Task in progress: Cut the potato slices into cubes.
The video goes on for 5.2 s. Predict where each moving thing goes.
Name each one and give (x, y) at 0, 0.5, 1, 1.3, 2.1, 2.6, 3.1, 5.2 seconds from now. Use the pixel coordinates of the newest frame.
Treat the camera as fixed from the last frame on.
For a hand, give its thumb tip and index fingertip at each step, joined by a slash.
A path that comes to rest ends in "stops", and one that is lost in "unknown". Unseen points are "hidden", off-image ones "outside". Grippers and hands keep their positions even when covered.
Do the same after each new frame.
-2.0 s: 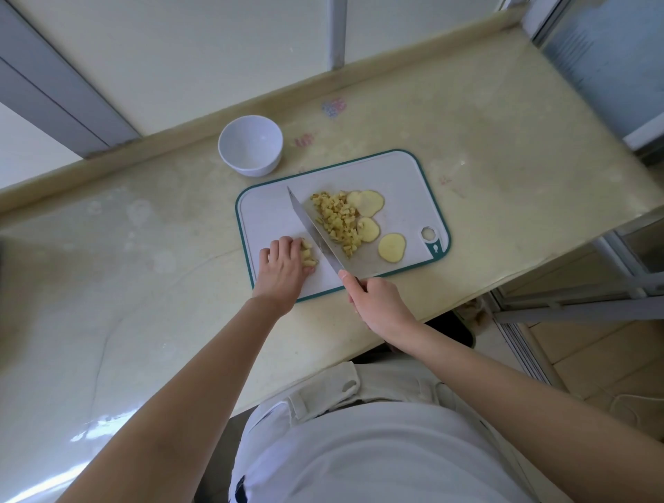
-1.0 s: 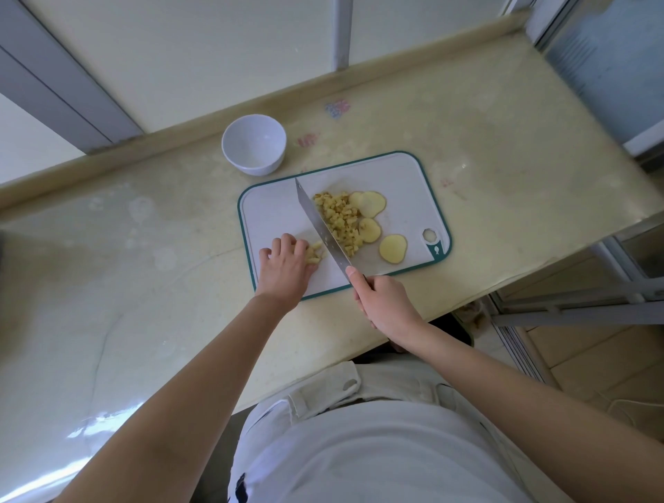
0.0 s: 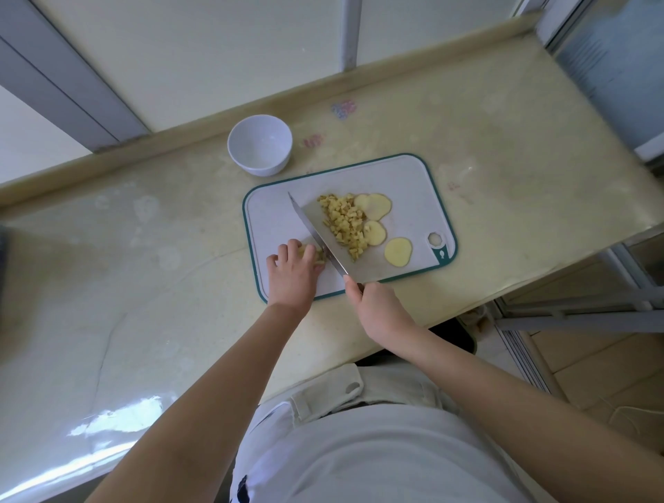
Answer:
left hand: (316, 261)/(305, 252) (316, 263)/(304, 252) (314, 262)/(305, 253) (314, 263)/(306, 253) (311, 266)/(302, 255) (310, 267)/(303, 256) (312, 266)/(301, 251) (310, 275)/(295, 249)
right hand: (344, 276)/(364, 312) (347, 270)/(373, 304) (346, 268)/(371, 303) (347, 276)/(365, 303) (346, 267)/(369, 305) (343, 271)/(368, 308) (346, 269)/(372, 305) (344, 266)/(354, 289)

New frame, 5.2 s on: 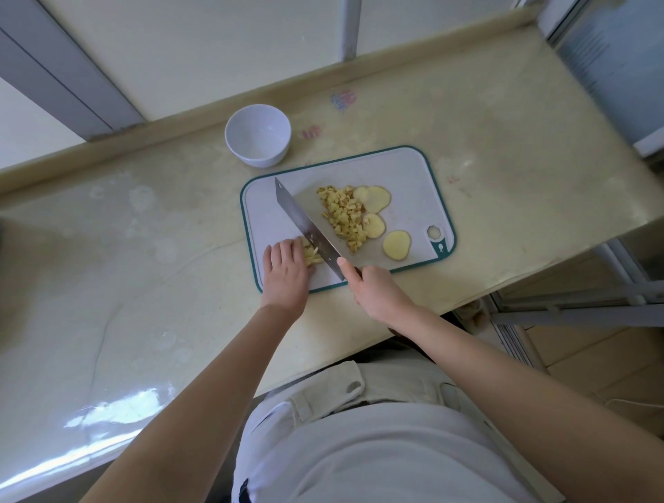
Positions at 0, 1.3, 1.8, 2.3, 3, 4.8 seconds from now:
steel kitchen knife: (312, 232) (301, 236) (302, 235) (307, 232) (300, 231) (297, 236)
right hand: (343, 258)/(353, 281) (327, 265)/(347, 298) (329, 266)/(346, 298) (339, 258)/(348, 275) (327, 259)/(349, 300) (325, 264)/(339, 294)

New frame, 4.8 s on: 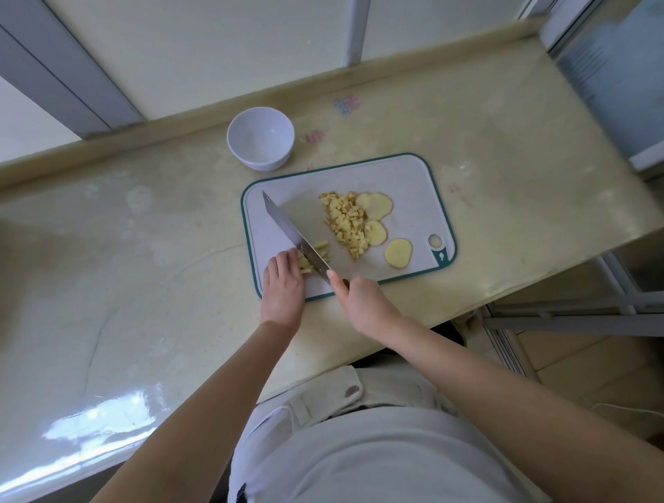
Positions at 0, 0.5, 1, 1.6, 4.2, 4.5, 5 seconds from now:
steel kitchen knife: (300, 243) (335, 215) (346, 218) (322, 234) (306, 245) (315, 237) (316, 233)
bunch of potato strips: hidden (320, 255) (319, 261) (314, 262) (308, 262) (312, 261) (318, 256)
right hand: (328, 272)/(341, 302) (357, 246)/(372, 287) (365, 251)/(379, 291) (347, 264)/(362, 305) (335, 274)/(352, 306) (345, 265)/(358, 291) (344, 261)/(364, 300)

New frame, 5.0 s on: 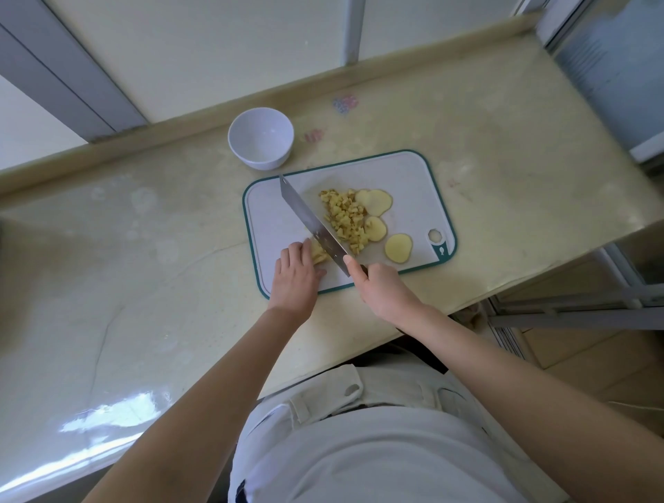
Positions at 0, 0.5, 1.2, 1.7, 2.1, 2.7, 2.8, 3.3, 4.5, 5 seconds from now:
steel kitchen knife: (316, 228) (317, 234) (311, 236) (306, 233) (312, 233) (314, 233) (313, 235) (310, 244) (312, 243) (314, 237)
left hand: (319, 264)/(306, 241) (302, 255)/(300, 251) (303, 251)/(298, 251) (303, 253)/(299, 252) (303, 252)/(300, 249) (303, 252)/(301, 243) (302, 252)/(301, 244) (299, 252)/(302, 255) (311, 272)/(305, 248) (305, 268)/(299, 249)
right hand: (344, 255)/(365, 294) (345, 262)/(367, 300) (337, 266)/(357, 300) (334, 270)/(352, 300) (343, 259)/(372, 290) (344, 262)/(366, 296) (343, 264)/(371, 301) (338, 272)/(361, 308) (341, 267)/(365, 301) (342, 267)/(368, 304)

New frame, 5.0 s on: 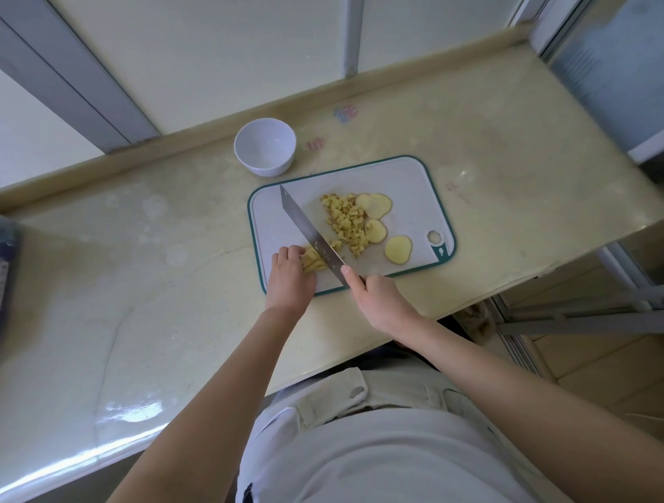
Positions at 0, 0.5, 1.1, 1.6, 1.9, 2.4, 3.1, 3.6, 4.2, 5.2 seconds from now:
steel kitchen knife: (314, 236) (305, 240) (303, 240) (307, 241) (308, 240) (314, 236) (310, 243) (303, 245) stops
left hand: (307, 269)/(302, 251) (303, 264)/(302, 257) (301, 260)/(306, 260) (302, 260)/(305, 258) (307, 270)/(295, 251) (296, 264)/(292, 262) (312, 269)/(299, 254) (307, 268)/(302, 264) (306, 271)/(302, 266) (303, 274)/(300, 276)
right hand: (342, 266)/(367, 301) (335, 269)/(354, 299) (331, 269)/(350, 302) (337, 266)/(352, 296) (337, 262)/(359, 299) (340, 260)/(361, 295) (338, 268)/(357, 307) (335, 265)/(362, 300) (335, 270)/(357, 294) (331, 266)/(358, 303)

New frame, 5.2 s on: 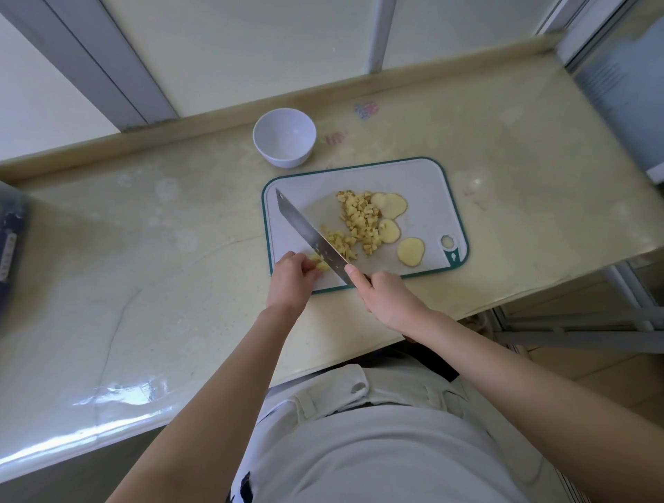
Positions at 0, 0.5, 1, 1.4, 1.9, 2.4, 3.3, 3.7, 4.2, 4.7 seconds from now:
steel kitchen knife: (314, 239) (312, 244) (308, 243) (321, 235) (333, 228) (325, 235) (325, 246) (323, 229) (319, 240) (320, 240)
left hand: (314, 269)/(311, 271) (314, 269)/(312, 269) (315, 269)/(312, 268) (317, 269)/(313, 270) (321, 261)/(320, 253) (320, 261)/(319, 261) (318, 261)/(320, 262) (320, 263)/(316, 258) (316, 264)/(319, 266) (317, 264)/(318, 265)
right hand: (346, 263)/(370, 302) (341, 274)/(365, 302) (340, 274)/(362, 304) (351, 260)/(373, 291) (360, 255)/(380, 290) (354, 267)/(364, 290) (349, 267)/(379, 295) (351, 265)/(380, 296) (348, 271)/(376, 303) (351, 269)/(369, 299)

